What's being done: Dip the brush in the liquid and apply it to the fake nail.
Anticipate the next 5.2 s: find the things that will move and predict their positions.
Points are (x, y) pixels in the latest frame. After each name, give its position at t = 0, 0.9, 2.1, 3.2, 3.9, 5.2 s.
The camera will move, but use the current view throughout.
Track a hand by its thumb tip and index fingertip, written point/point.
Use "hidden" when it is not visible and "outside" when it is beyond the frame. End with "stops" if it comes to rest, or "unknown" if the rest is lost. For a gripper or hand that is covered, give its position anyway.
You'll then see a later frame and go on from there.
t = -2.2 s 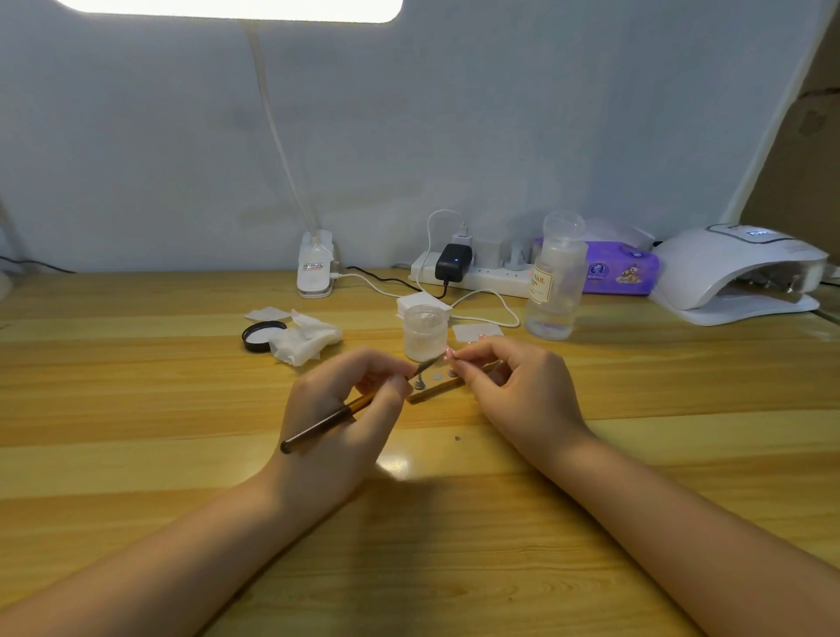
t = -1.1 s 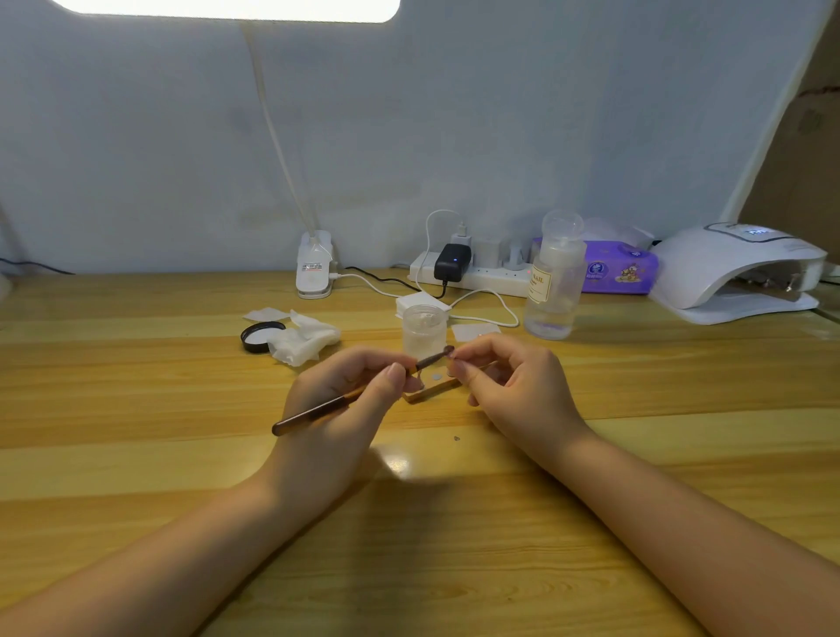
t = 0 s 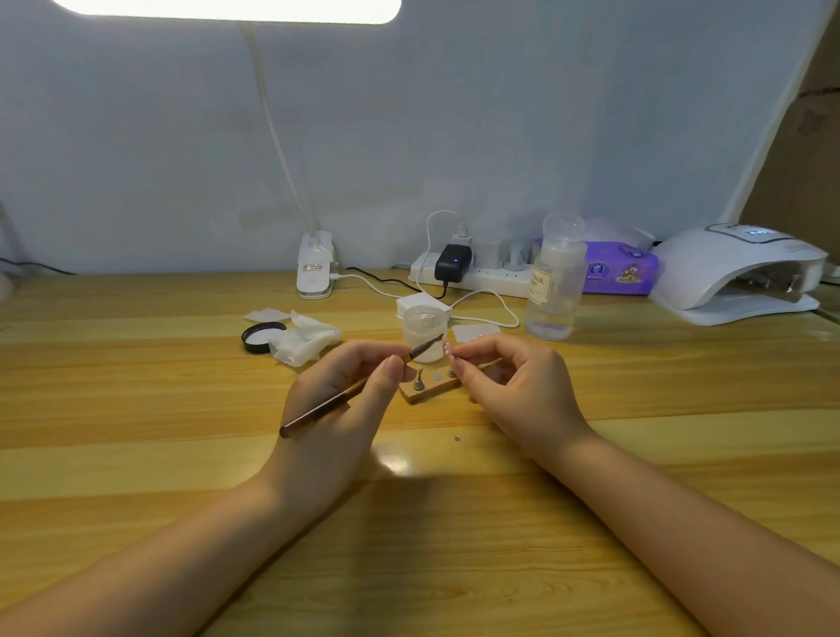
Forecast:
brown nail brush: (360, 386) (365, 399) (370, 416) (373, 402) (372, 401) (364, 389)
left hand: (401, 363)/(412, 350) (413, 378)/(425, 364) (412, 389)/(426, 380) (417, 376)/(427, 358) (415, 381)/(428, 365) (395, 367)/(416, 354)

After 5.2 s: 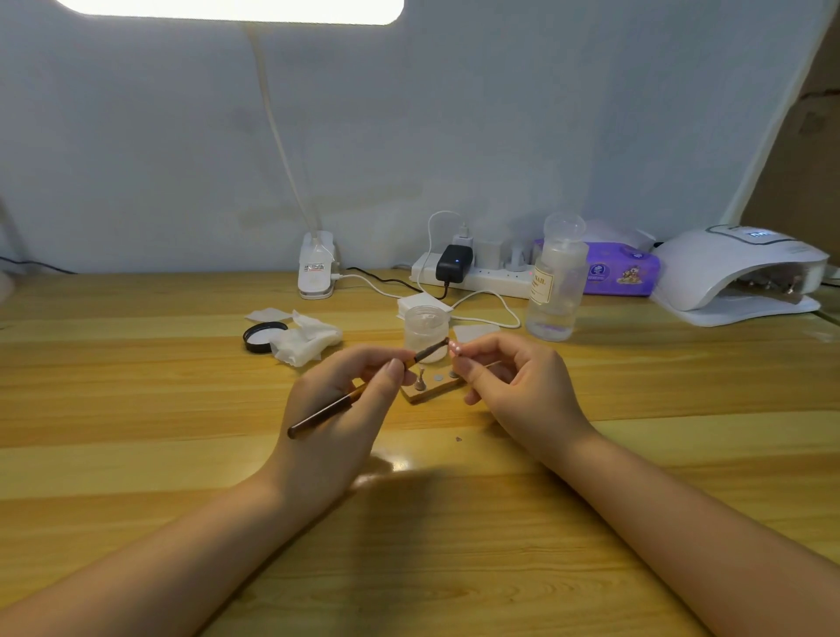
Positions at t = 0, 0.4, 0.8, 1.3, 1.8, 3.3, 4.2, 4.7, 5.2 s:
brown nail brush: (366, 389) (373, 400) (376, 395) (375, 395) (370, 391) (375, 397) (366, 392) (368, 392) (370, 369)
left hand: (397, 367)/(418, 354) (416, 377)/(431, 365) (415, 377)/(429, 355) (412, 375)/(426, 356) (408, 368)/(422, 351) (418, 371)/(431, 353) (404, 360)/(425, 357) (402, 369)/(419, 362) (403, 369)/(404, 344)

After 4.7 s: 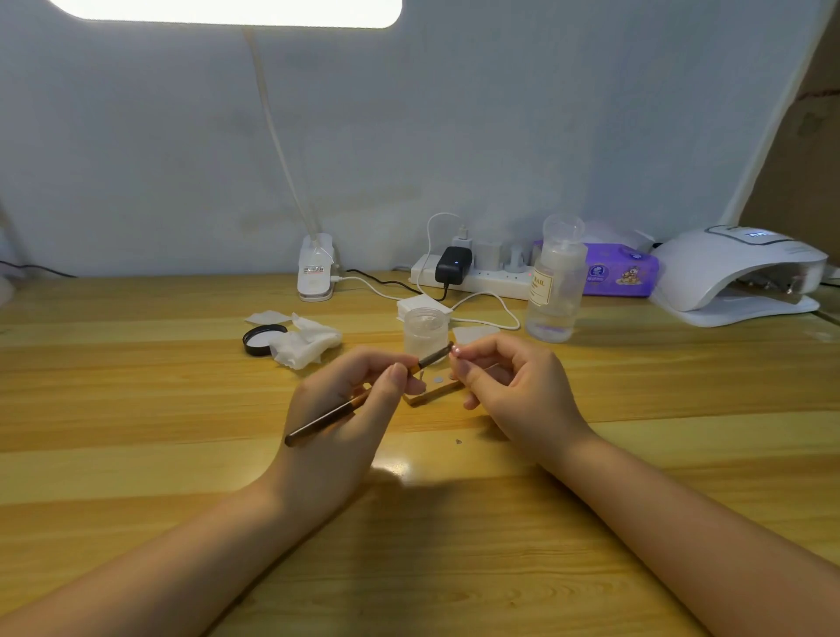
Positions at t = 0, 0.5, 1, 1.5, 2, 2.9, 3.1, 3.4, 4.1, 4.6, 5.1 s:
brown nail brush: (367, 395) (370, 372) (389, 372) (401, 387) (412, 394) (388, 399) (381, 408) (376, 393) (367, 385) (365, 401) (373, 396)
pink fake nail on metal peg: (457, 353) (462, 350) (443, 370) stops
left hand: (401, 372)/(419, 364) (403, 371)/(403, 346) (407, 389)/(416, 344) (424, 396)/(433, 361) (453, 408)/(450, 374) (416, 382)/(429, 365) (404, 386)/(424, 385) (398, 371)/(416, 363) (382, 359)/(403, 357) (387, 374)/(412, 373) (399, 373)/(419, 364)
right hand: (454, 363)/(451, 355) (454, 360)/(457, 357) (443, 375)/(442, 379) (463, 370)/(464, 375) (452, 368)/(449, 367) (451, 363)/(451, 351) (453, 363)/(454, 352) (453, 364)/(453, 352) (449, 366)/(449, 355) (455, 364)/(455, 352) (458, 362)/(456, 353)

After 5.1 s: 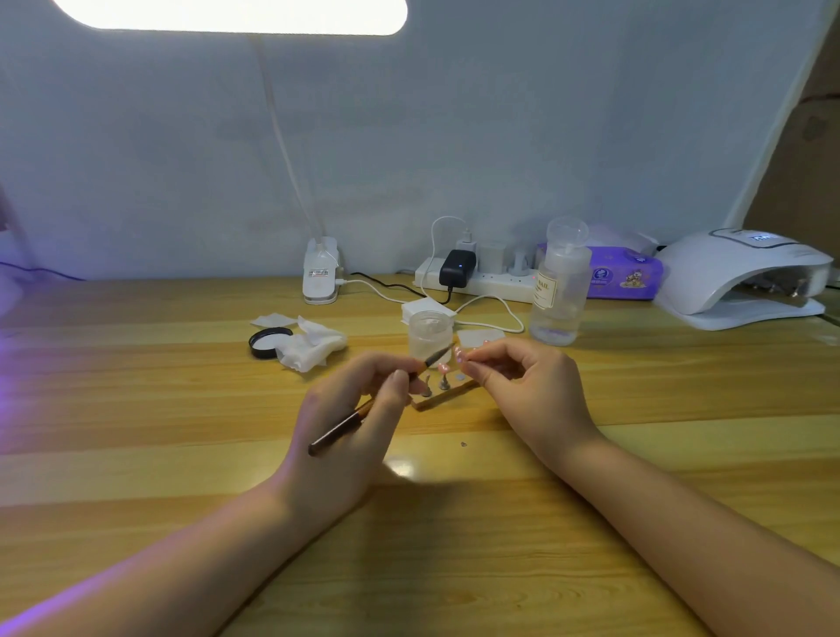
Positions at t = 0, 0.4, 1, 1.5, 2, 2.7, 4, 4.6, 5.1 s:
left hand: (405, 376)/(425, 368) (404, 385)/(431, 384) (407, 376)/(427, 375) (405, 379)/(427, 372) (387, 365)/(413, 363) (404, 370)/(422, 359) (410, 376)/(428, 368) (394, 363)/(414, 360) (399, 372)/(425, 372)

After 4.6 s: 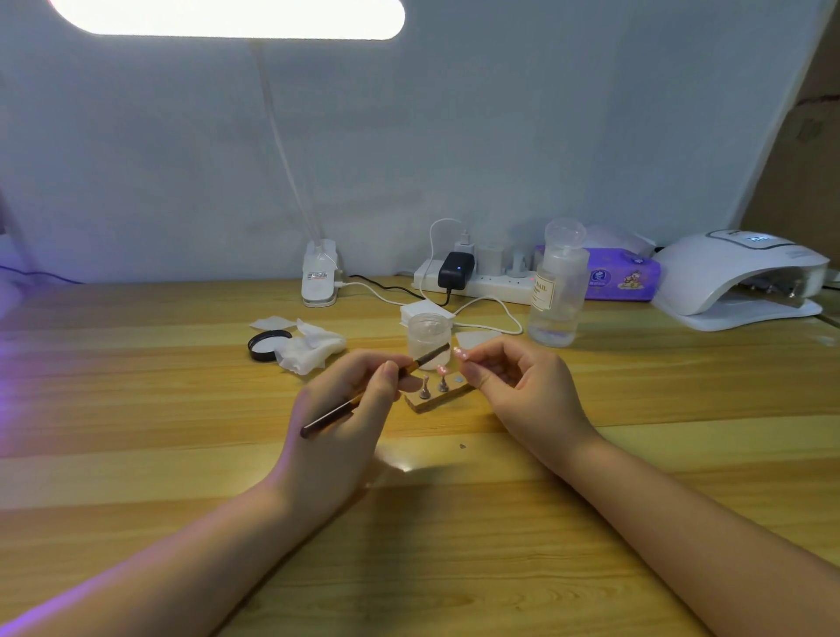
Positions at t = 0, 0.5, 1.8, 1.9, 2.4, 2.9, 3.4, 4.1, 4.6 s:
brown nail brush: (374, 390) (381, 401) (396, 385) (396, 385) (406, 392) (412, 395) (395, 414) (387, 416) (387, 407)
pink fake nail on metal peg: (462, 356) (465, 353) (460, 361) (458, 363) (455, 375) stops
left hand: (392, 366)/(412, 363) (397, 374)/(424, 374) (430, 404)/(426, 363) (431, 404)/(426, 362) (439, 419)/(441, 374) (449, 430)/(449, 376) (430, 395)/(438, 394) (409, 385)/(430, 383) (405, 377)/(431, 380)
right hand: (462, 366)/(458, 359) (464, 364)/(461, 359) (456, 368)/(461, 368) (454, 369)/(459, 369) (473, 372)/(480, 386) (472, 367)/(475, 364) (482, 359)/(475, 359) (467, 365)/(462, 352) (469, 364)/(462, 354)

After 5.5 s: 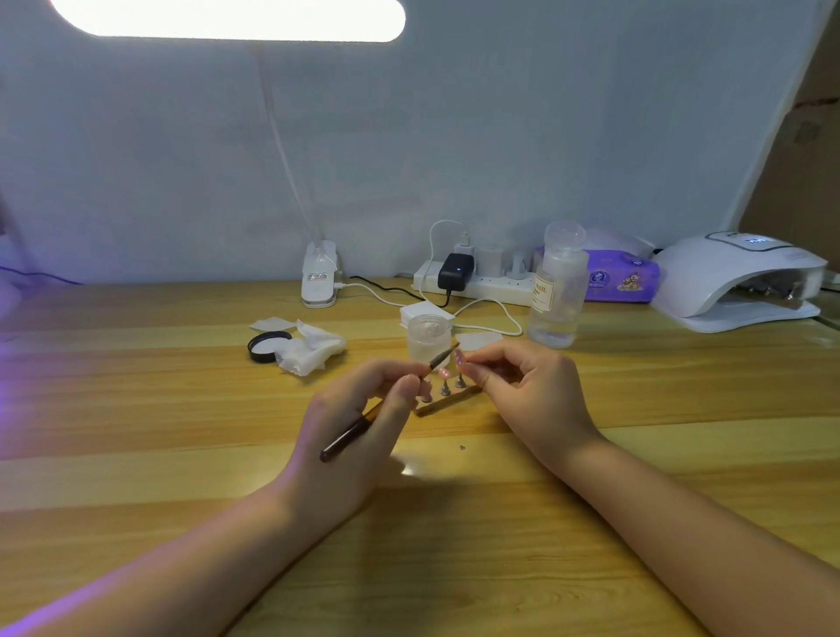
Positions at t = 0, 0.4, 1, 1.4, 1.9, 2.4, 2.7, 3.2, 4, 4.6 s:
pink fake nail on metal peg: (462, 359) (487, 341) (470, 355) (468, 353) (466, 355) stops
left hand: (412, 381)/(430, 371) (424, 383)/(433, 375) (421, 386)/(422, 370) (398, 374)/(413, 362) (418, 390)/(435, 381) (406, 381)/(421, 361) (416, 394)/(435, 380) (418, 398)/(438, 383) (423, 393)/(439, 371) (413, 390)/(435, 370)
right hand: (465, 367)/(461, 357) (482, 348)/(484, 343) (463, 368)/(467, 363) (465, 363)/(466, 362) (464, 367)/(460, 363) stops

